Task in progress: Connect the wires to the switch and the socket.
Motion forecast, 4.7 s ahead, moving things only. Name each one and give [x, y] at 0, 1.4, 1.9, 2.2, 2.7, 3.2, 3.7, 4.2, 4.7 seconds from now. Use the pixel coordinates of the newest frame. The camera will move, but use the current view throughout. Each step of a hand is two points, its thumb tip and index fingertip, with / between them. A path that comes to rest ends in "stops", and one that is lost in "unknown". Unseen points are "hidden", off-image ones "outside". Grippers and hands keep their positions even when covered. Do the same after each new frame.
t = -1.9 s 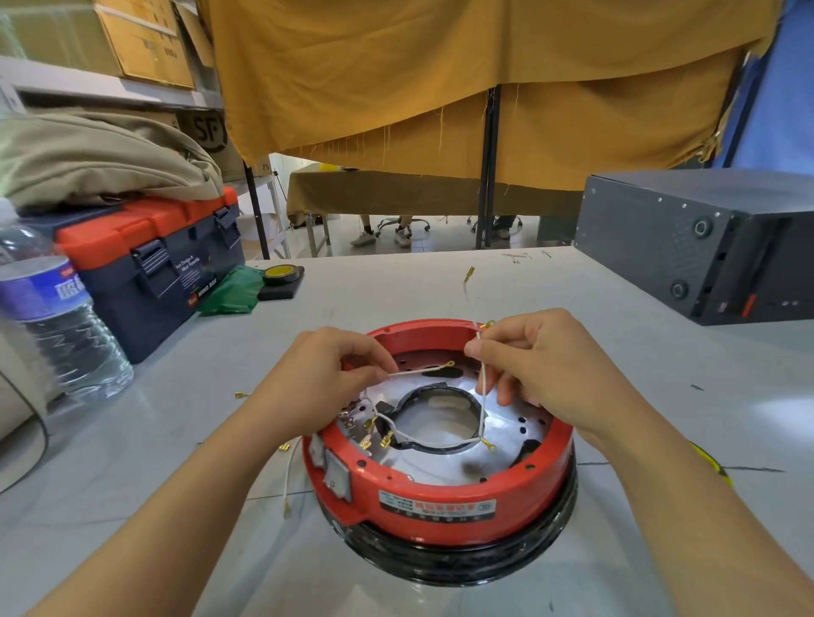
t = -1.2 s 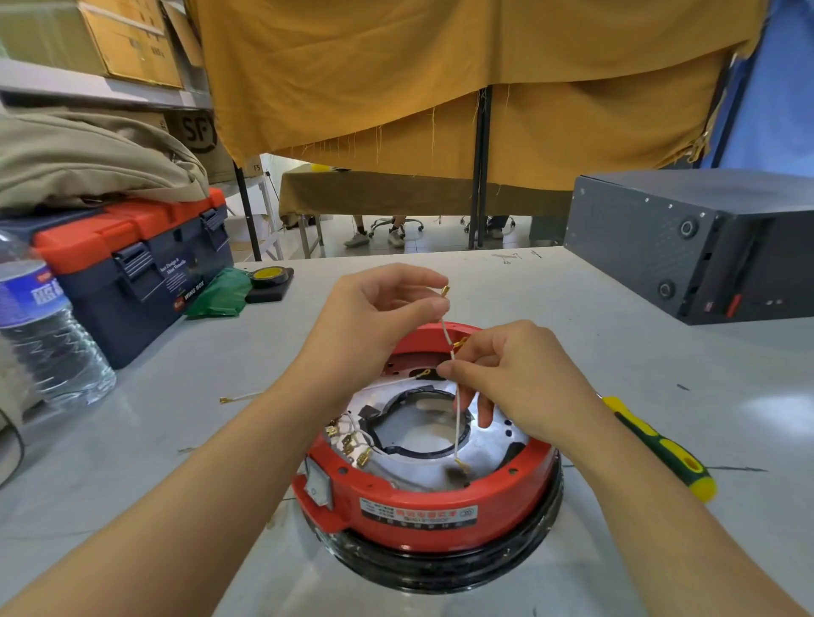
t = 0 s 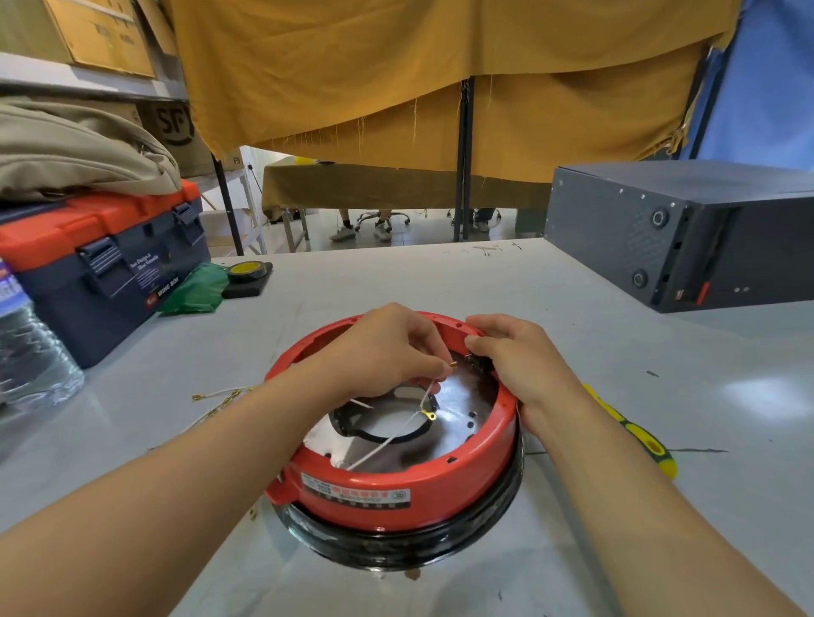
long white multi-terminal wire: [388, 441] [386, 444] [386, 446] [386, 445] [387, 445] [411, 455] [404, 458] [410, 446] [410, 446]
left hand: [446, 368]/[446, 369] [456, 368]/[461, 375] [458, 365]/[466, 373] [460, 362]/[466, 371] [464, 358]/[466, 370] [464, 364]/[467, 372] [462, 368]/[463, 376] [454, 363]/[458, 367] [215, 365]/[227, 361]
right hand: [466, 341]/[460, 321] [469, 340]/[450, 333] [471, 344]/[450, 331] [472, 343]/[452, 333] stops

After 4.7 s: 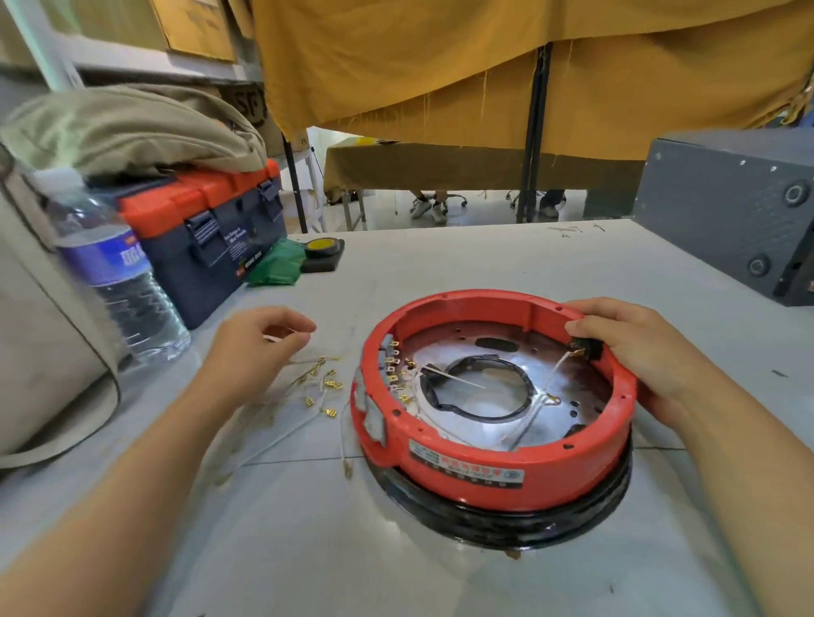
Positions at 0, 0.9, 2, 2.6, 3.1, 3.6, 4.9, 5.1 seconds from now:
red round cooker base: [493, 410] [507, 408] [508, 412] [512, 413] [513, 414] [505, 414] [468, 442] [467, 440]
short white wire with brass terminal: hidden [289, 369] [292, 333] [301, 341] [297, 353] [296, 356] [543, 352] [546, 358]
left hand: [307, 332]/[319, 330] [279, 357]/[291, 362] [296, 333]/[298, 326] [302, 333]/[304, 315] [307, 335]/[316, 329] [311, 340]/[316, 327] [541, 353]/[544, 356] [545, 358]/[545, 359]
right hand: [562, 330]/[548, 318] [564, 330]/[547, 315] [563, 331]/[546, 317] [565, 330]/[548, 309] [564, 331]/[547, 311] [560, 331]/[543, 315] [545, 325]/[531, 324] [550, 325]/[533, 324]

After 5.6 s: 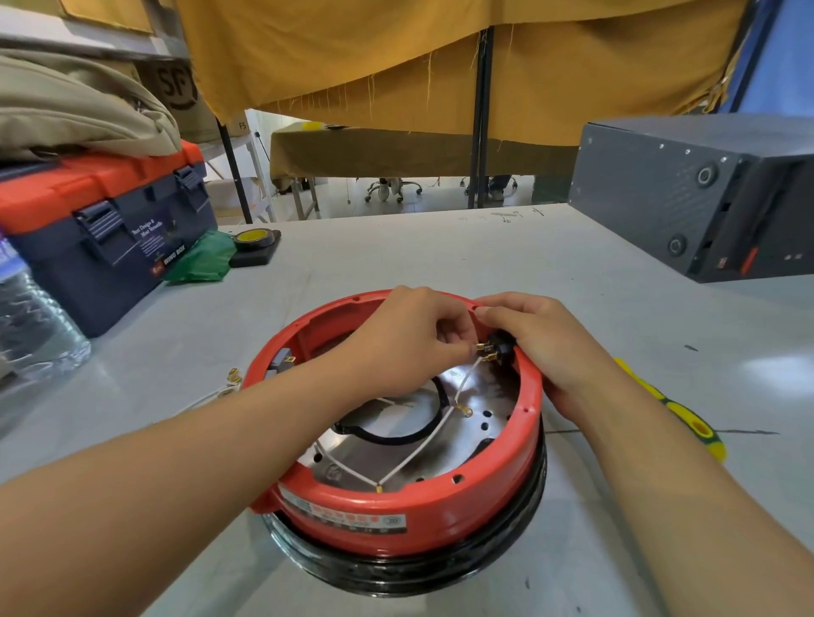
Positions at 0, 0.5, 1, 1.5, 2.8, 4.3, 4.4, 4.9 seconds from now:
red round cooker base: [397, 438] [397, 438] [396, 437] [396, 437] [392, 430] [439, 420] [440, 420] [450, 419]
short white wire with brass terminal: [477, 347] [480, 347] [480, 347] [485, 347] [453, 365] stops
left hand: [467, 346]/[472, 351] [466, 342]/[473, 349] [466, 339]/[476, 349] [471, 341]/[476, 351] [436, 331]/[438, 339] [228, 396]/[215, 395] [238, 412]/[224, 403] [179, 362]/[184, 373]
right hand: [474, 313]/[461, 313] [477, 314]/[459, 316] [478, 313]/[460, 315] [480, 314]/[462, 315] [468, 314]/[460, 310] [486, 319]/[464, 301] [487, 319]/[465, 301] [489, 319]/[472, 297]

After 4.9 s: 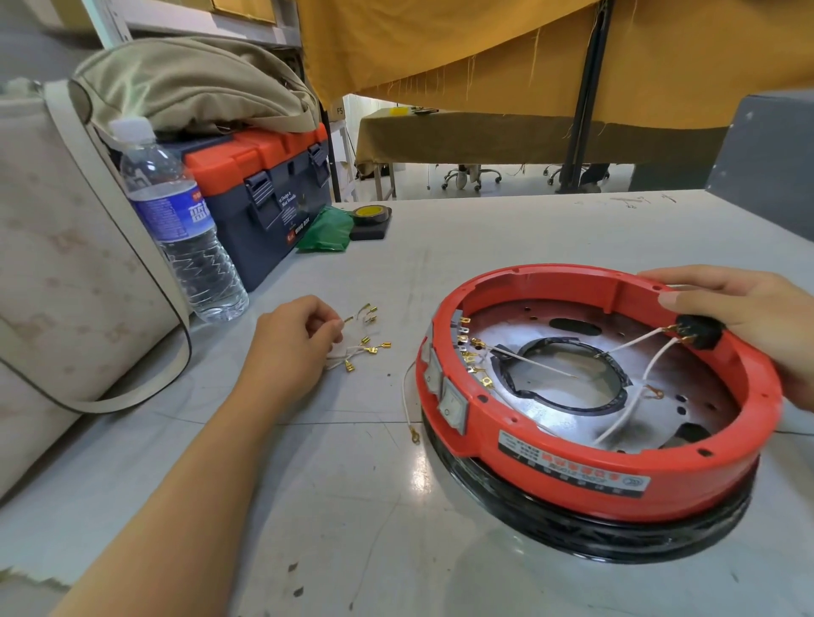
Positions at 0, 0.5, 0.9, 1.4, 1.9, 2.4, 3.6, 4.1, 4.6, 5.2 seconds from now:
red round cooker base: [595, 402] [613, 404] [614, 403] [615, 404] [613, 404] [611, 404] [538, 393] [536, 391] stops
white wire with ring and spade terminals: [404, 397] [404, 397] [404, 397] [399, 400] [371, 388] [381, 379] [637, 302] [659, 330] [665, 334] [669, 334]
left hand: [336, 317]/[341, 327] [360, 342]/[360, 336] [341, 348]/[356, 341] [421, 358]/[430, 355] [405, 339]/[423, 330] [416, 340]/[432, 324] [617, 297]/[622, 304] [632, 326]/[635, 330] [636, 326]/[639, 330] [637, 321]/[638, 325]
right hand: [654, 302]/[634, 277] [678, 301]/[650, 271] [682, 298]/[649, 269] [672, 301]/[648, 273] [680, 297]/[649, 268] [668, 301]/[647, 275] [647, 298]/[633, 282] [648, 295]/[633, 281] [649, 295]/[633, 281] [646, 280]/[620, 279]

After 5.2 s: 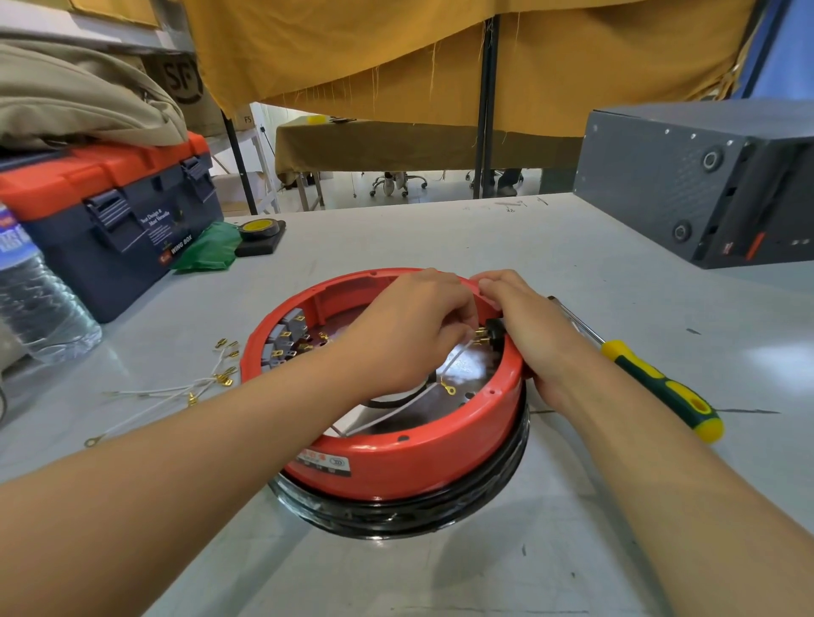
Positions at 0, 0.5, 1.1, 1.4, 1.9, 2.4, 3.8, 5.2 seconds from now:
red round cooker base: [387, 398] [386, 399] [388, 401] [394, 398] [408, 377] [413, 407] [407, 439] [392, 421]
long white multi-terminal wire: [382, 419] [382, 419] [382, 419] [382, 419] [382, 419] [382, 419] [382, 419] [432, 347]
white wire with ring and spade terminals: [473, 335] [476, 336] [432, 339] stops
left hand: [465, 322]/[467, 326] [474, 321]/[474, 324] [460, 303]/[473, 303] [414, 306]/[429, 296] [314, 332]/[313, 291] [324, 317]/[344, 285] [366, 305]/[387, 306] [436, 324]/[423, 333]
right hand: [478, 282]/[460, 283] [477, 281]/[461, 282] [475, 300]/[461, 273] [483, 302]/[465, 275] [498, 294]/[481, 261] [476, 284]/[472, 270] [464, 307]/[450, 291] [470, 298]/[452, 272]

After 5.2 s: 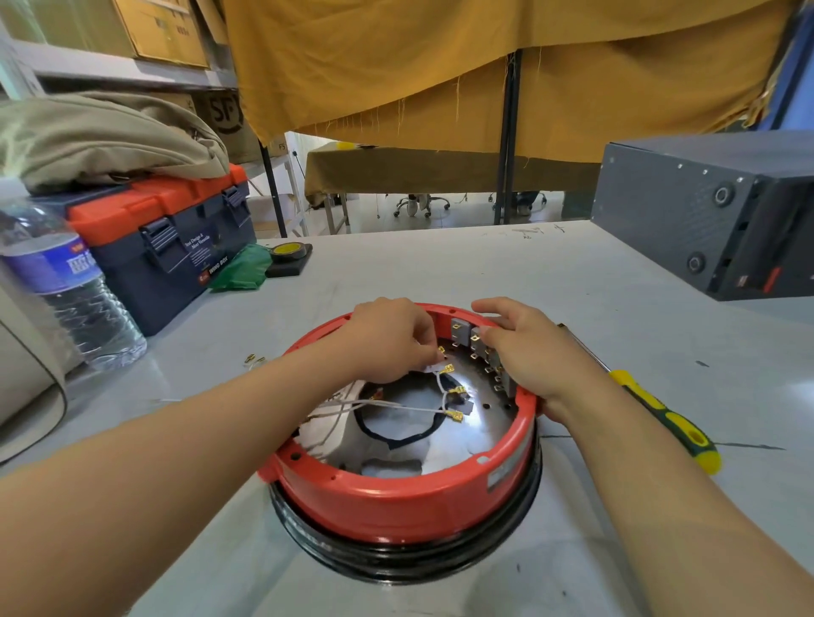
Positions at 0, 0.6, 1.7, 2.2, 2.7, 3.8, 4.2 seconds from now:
red round cooker base: [402, 439] [416, 452] [401, 447] stops
long white multi-terminal wire: [435, 373] [451, 382] [458, 373] [463, 373] [463, 374] [459, 369] [458, 369]
left hand: [446, 349]/[433, 357] [467, 354]/[454, 358] [471, 350]/[462, 359] [473, 350]/[466, 363] [474, 354]/[467, 363] [461, 349]/[462, 359] [462, 350]/[463, 357]
right hand: [478, 326]/[463, 300] [473, 331]/[466, 310] [472, 332]/[452, 322] [474, 332]/[452, 321] [476, 332]/[451, 324] [475, 331]/[457, 338] [477, 330]/[456, 338]

